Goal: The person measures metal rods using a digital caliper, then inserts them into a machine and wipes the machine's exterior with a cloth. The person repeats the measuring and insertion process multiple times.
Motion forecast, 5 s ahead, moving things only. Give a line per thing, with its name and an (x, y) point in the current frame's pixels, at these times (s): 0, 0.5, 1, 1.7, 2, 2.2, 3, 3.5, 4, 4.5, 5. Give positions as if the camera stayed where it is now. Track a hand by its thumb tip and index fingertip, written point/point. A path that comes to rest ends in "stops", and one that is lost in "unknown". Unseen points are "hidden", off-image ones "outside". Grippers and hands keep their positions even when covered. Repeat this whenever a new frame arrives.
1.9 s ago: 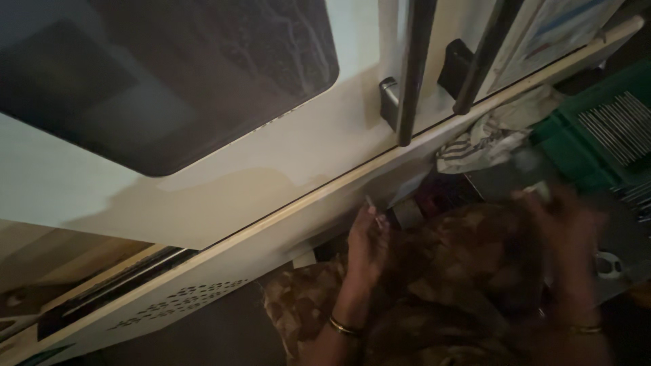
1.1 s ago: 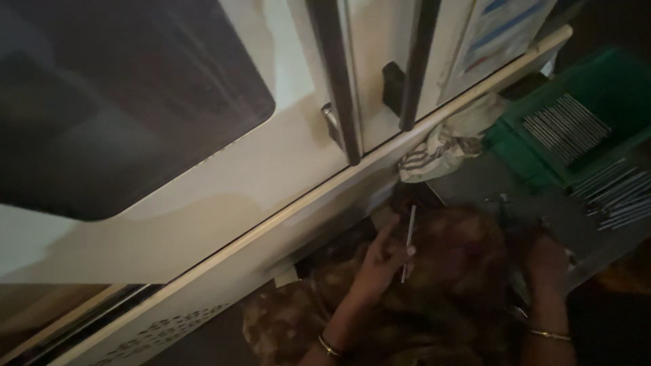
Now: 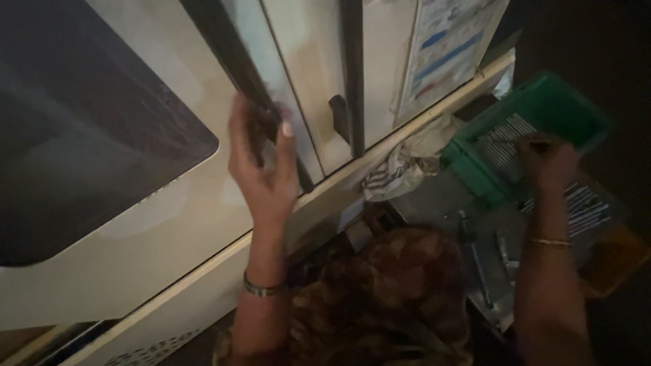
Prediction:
striped white cloth: (409, 163) (409, 163) (409, 163) (404, 162) (404, 178) (405, 175) (395, 189) (421, 182) stops
left hand: (285, 123)/(240, 91) (298, 121)/(294, 114) (300, 123)/(294, 117) (298, 122)/(289, 116) (302, 123)/(294, 125) (300, 125)/(291, 125) (303, 126)/(289, 117) (300, 137)/(289, 132) (301, 127)/(294, 121) stops
right hand: (522, 142)/(528, 142) (518, 140)/(517, 138) (515, 150)/(521, 145) (396, 175)/(402, 164) (402, 174)/(413, 162) (406, 176)/(414, 176) (388, 186)/(399, 163) (337, 162)/(362, 125) (342, 173)/(350, 145) (337, 177)/(353, 145) (342, 174)/(367, 148)

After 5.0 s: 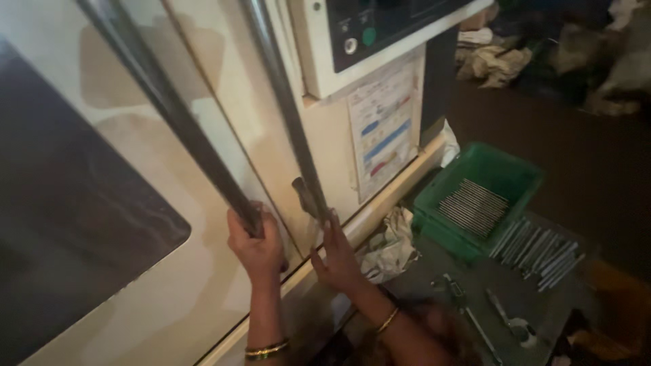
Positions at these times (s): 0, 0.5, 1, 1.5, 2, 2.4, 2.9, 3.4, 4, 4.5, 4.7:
right hand: (312, 249)/(327, 220) (317, 245)/(325, 217) (317, 244)/(325, 217) (317, 248)/(347, 231) (312, 248)/(299, 231) (319, 251)/(300, 234) (321, 254)/(307, 243) stops

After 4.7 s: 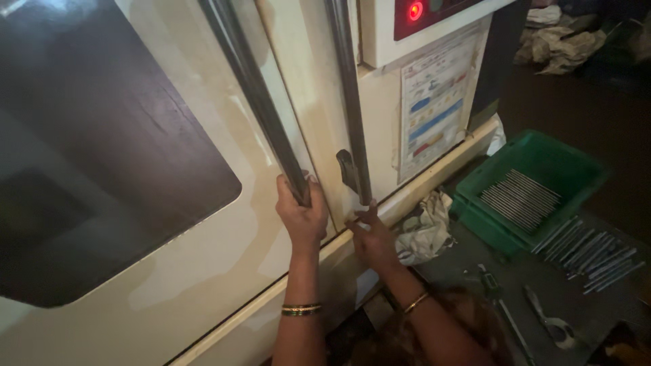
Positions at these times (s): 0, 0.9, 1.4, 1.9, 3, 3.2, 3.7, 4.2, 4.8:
sliding machine door with window: (141, 163) (141, 163) (141, 163) (119, 166) outside outside outside outside outside
left hand: (310, 178)/(304, 177) (310, 178)/(304, 179) (308, 178)/(302, 176) (314, 179)/(309, 177) (212, 244)/(209, 243) (172, 266)/(170, 267) (68, 323)/(64, 323) (12, 357)/(7, 357) (25, 348)/(21, 346)
right hand: (357, 232)/(347, 221) (358, 231)/(348, 217) (358, 233)/(347, 221) (365, 271)/(359, 262) (352, 284)/(343, 278) (348, 287)/(337, 281) (329, 301)/(324, 294) (238, 321)/(234, 312) (147, 151)/(149, 155)

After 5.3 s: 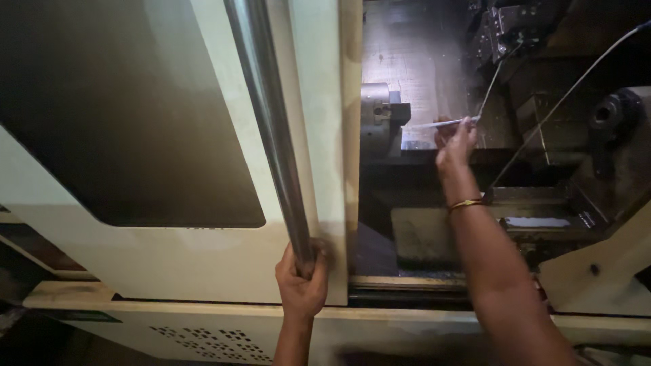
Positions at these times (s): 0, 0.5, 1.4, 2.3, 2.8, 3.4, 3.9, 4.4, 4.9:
sliding machine door with window: (178, 153) (176, 156) (176, 157) (184, 157) (199, 156) (237, 149) (329, 136) (408, 127) (435, 127)
thin metal rod: (444, 123) (414, 128) (421, 121) (408, 119) (404, 121) hidden hidden hidden hidden
left hand: (322, 249)/(322, 243) (319, 249)/(319, 244) (319, 253)/(317, 245) (318, 254)/(317, 247) (339, 252)/(335, 243) (390, 254)/(384, 249) (499, 266)/(492, 261) (618, 278)/(607, 265) (644, 271)/(630, 256)
right hand: (458, 118)/(452, 120) (414, 133)/(410, 125) (418, 122)/(438, 97) (404, 144)/(414, 116) (399, 146)/(410, 116) (450, 176)/(446, 163) outside outside outside

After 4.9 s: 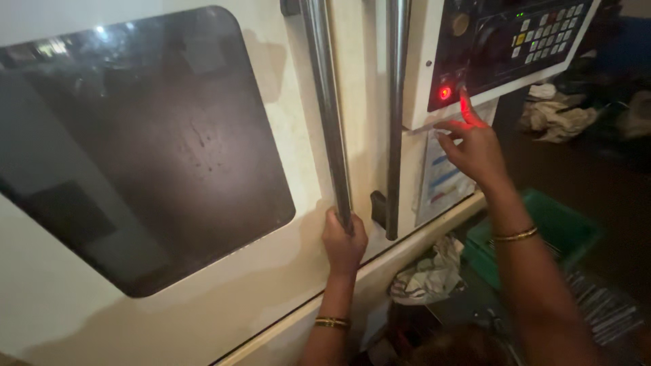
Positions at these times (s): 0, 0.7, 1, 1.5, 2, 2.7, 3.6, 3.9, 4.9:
striped white cloth: (429, 274) (429, 274) (429, 274) (424, 278) (414, 269) (425, 318) (404, 269) (400, 256) (398, 268)
sliding machine door with window: (203, 168) (205, 183) stops
left hand: (354, 213)/(344, 208) (353, 212)/(344, 207) (354, 216)/(343, 211) (356, 215)/(345, 212) (389, 285)/(366, 265) (448, 313)/(421, 292) (398, 263)/(408, 261) (391, 259)/(396, 254) (402, 267)/(395, 258)
right hand: (440, 136)/(438, 123) (448, 138)/(448, 122) (445, 218)/(445, 207) (430, 275)/(428, 269) (448, 246)/(440, 248) (385, 265)/(385, 253) (417, 262)/(412, 250) (407, 266)/(413, 243) (417, 277)/(403, 268)

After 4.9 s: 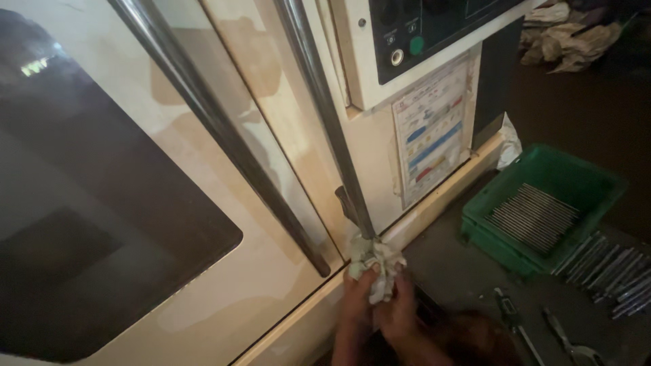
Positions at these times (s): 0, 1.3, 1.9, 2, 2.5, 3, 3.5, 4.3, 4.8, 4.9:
striped white cloth: (375, 264) (414, 246) (439, 246) (441, 248) (434, 247) stops
left hand: (375, 267)/(370, 254) (375, 289)/(375, 275) (304, 217)/(304, 212) (303, 213)/(305, 215) (295, 213)/(293, 218) (292, 215)/(290, 219) (291, 215)/(286, 215) (289, 218)/(282, 219) stops
right hand: (398, 271)/(384, 261) (399, 246)/(405, 231) (411, 252)/(419, 229) (411, 252)/(421, 232) (373, 278)/(368, 266) (373, 278)/(368, 269) (374, 270)/(369, 260) (371, 260)/(369, 246) stops

